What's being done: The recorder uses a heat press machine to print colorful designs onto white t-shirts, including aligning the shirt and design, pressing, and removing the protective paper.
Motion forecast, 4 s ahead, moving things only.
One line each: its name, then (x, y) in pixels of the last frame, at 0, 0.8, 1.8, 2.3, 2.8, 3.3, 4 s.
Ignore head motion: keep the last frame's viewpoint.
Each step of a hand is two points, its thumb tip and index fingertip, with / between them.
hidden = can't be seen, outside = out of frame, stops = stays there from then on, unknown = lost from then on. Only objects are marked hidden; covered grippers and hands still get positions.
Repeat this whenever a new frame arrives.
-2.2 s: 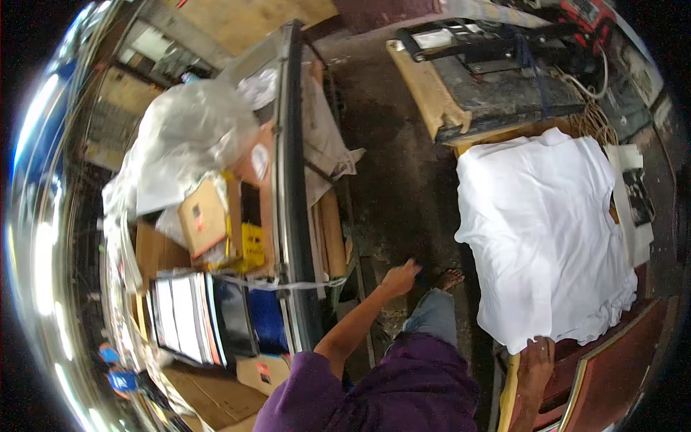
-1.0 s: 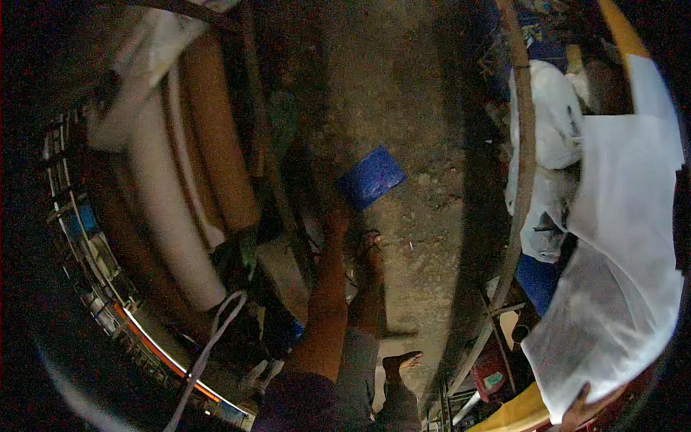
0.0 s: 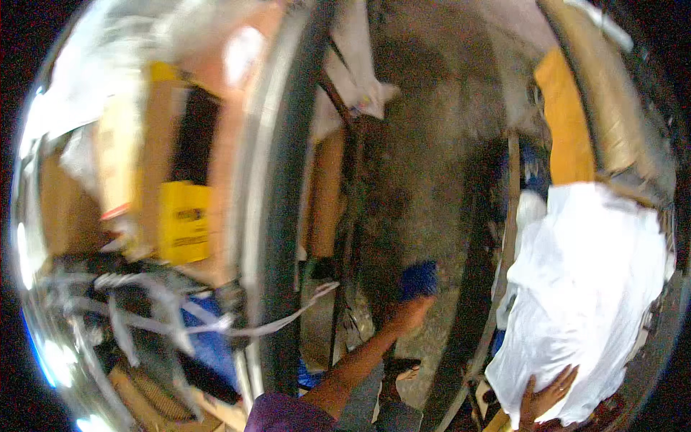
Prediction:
blue plastic sheet: (419, 280) hidden (216, 357) (198, 366) hidden hidden hidden
plain white t-shirt: (581, 297) (581, 297) (581, 297) (581, 297) (581, 297) (570, 296) (576, 312)
right hand: (537, 375)/(572, 365) (536, 362)/(570, 345) (536, 360)/(570, 345) (532, 370)/(569, 355) (527, 374)/(559, 357) (556, 369)/(562, 364) (559, 381)/(563, 378)

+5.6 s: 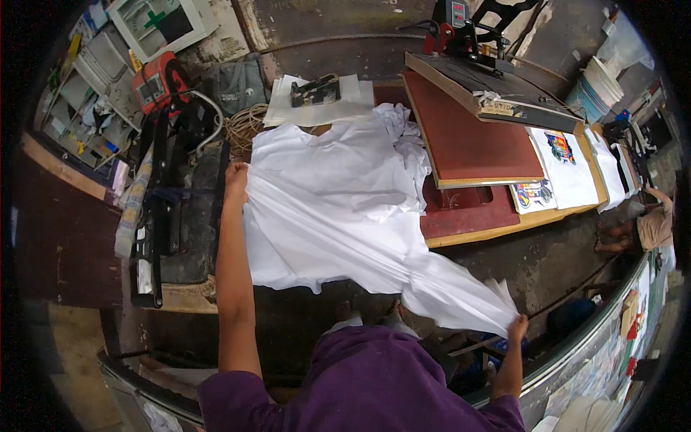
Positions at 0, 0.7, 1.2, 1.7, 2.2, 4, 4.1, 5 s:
plain white t-shirt: (373, 246) (497, 284) (509, 238) (515, 270) (512, 271) (524, 245) (523, 241) (463, 168)
left hand: (240, 169)/(241, 169) (421, 237)/(423, 231) (529, 261)/(525, 247) (533, 251)/(531, 256) (476, 260)/(481, 250) (447, 265)/(430, 228) (447, 262)/(429, 225) (368, 109)/(363, 101)
right hand: (516, 311)/(515, 312) (531, 272)/(531, 258) (535, 277)/(530, 238) (547, 258)/(549, 254) (562, 256)/(565, 248) (577, 221)/(576, 192) (576, 219)/(575, 190) (526, 103)/(519, 97)

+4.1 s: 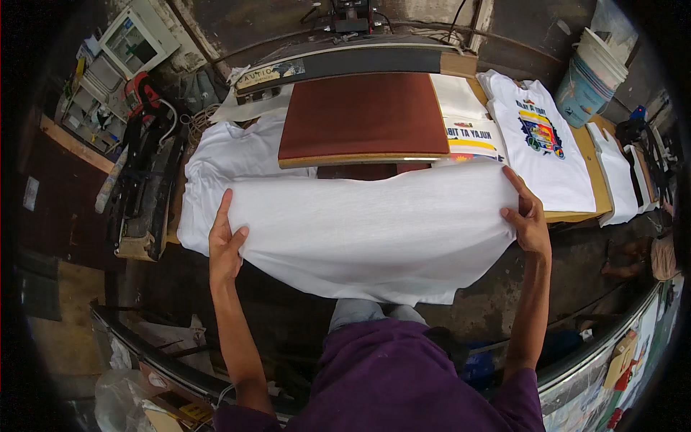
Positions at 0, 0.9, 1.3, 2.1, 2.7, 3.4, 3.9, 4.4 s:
plain white t-shirt: (373, 232) (356, 132) (361, 132) (360, 134) (346, 137) (386, 136) (364, 171) (364, 171)
printed transfer paper sheet: (471, 138) (471, 138) (471, 138) (471, 138) (471, 138) (471, 138) (471, 171) (518, 183)
left hand: (251, 233)/(235, 195) (263, 101)/(264, 94) (254, 121)/(258, 115) (271, 160)/(269, 151) (277, 136)/(275, 121) (264, 149)/(262, 132) (262, 219)/(262, 205) (453, 223)/(460, 220)
right hand: (503, 218)/(504, 172) (459, 71)/(456, 66) (467, 89)/(463, 83) (467, 142)/(474, 130) (454, 119)/(440, 120) (462, 128)/(460, 109) (478, 227)/(477, 216) (520, 212)/(524, 207)

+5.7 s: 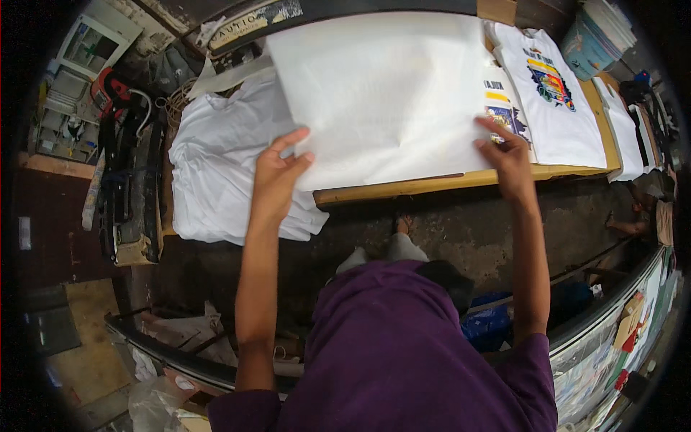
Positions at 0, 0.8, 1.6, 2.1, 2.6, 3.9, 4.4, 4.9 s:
printed transfer paper sheet: (383, 103) (367, 63) (373, 67) (373, 68) (377, 72) hidden hidden hidden
black heat press lid with handle: (345, 9) (345, 9) (345, 9) (345, 9) (345, 9) (356, 45) (338, 43) (348, 51)
left hand: (310, 157)/(306, 132) (335, 92)/(324, 75) (337, 136)/(326, 108) (337, 136)/(324, 108) (338, 128)/(319, 107) (303, 40)/(303, 26) (368, 29)/(368, 19) (256, 174)/(243, 168)
right hand: (481, 140)/(481, 122) (412, 81)/(415, 63) (435, 126)/(442, 97) (436, 124)/(443, 95) (474, 97)/(483, 71) (353, 38)/(360, 18) (365, 54)/(374, 48) (374, 68)/(374, 52)

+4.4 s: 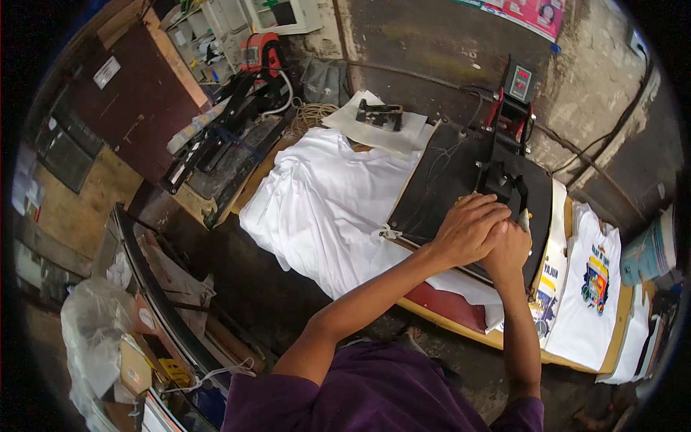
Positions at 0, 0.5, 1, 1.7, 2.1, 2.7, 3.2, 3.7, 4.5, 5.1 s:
black heat press lid with handle: (470, 194) (471, 205) (467, 205) (466, 199) (472, 203) (470, 202) (476, 201) (474, 198) (480, 202) (480, 209)
left hand: (500, 225)/(504, 212) (344, 241)/(337, 230) (348, 233)/(347, 230) (346, 249)/(348, 234) (350, 251)/(351, 237) (304, 214)/(302, 204) (327, 233)/(330, 225) (326, 230)/(329, 224) (288, 231)/(287, 220) (285, 228)/(285, 220)
right hand: (483, 228)/(491, 225) (482, 242)/(491, 235) (492, 239)/(498, 227) (498, 228)/(505, 226) (504, 225)/(508, 230) (505, 224)/(513, 228) (508, 229)/(514, 229) (506, 224)/(510, 232) (501, 229)/(504, 234) (492, 230)/(497, 230)

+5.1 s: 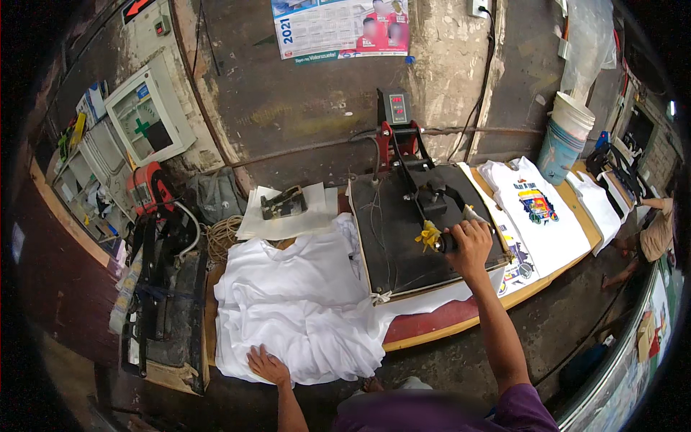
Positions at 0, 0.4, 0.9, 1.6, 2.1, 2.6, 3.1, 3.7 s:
left hand: (268, 354)/(261, 347) (264, 371)/(249, 365) (349, 417)/(339, 412) (384, 404)/(381, 406) (371, 404)/(371, 405) (368, 412)/(369, 411) (381, 423)/(378, 426) outside
right hand: (450, 237)/(455, 234) (466, 258)/(467, 237) (579, 382)/(587, 376) (579, 392)/(589, 390) (578, 396)/(585, 394) (588, 392)/(596, 389) (577, 395)/(582, 395) (581, 391)/(590, 390)

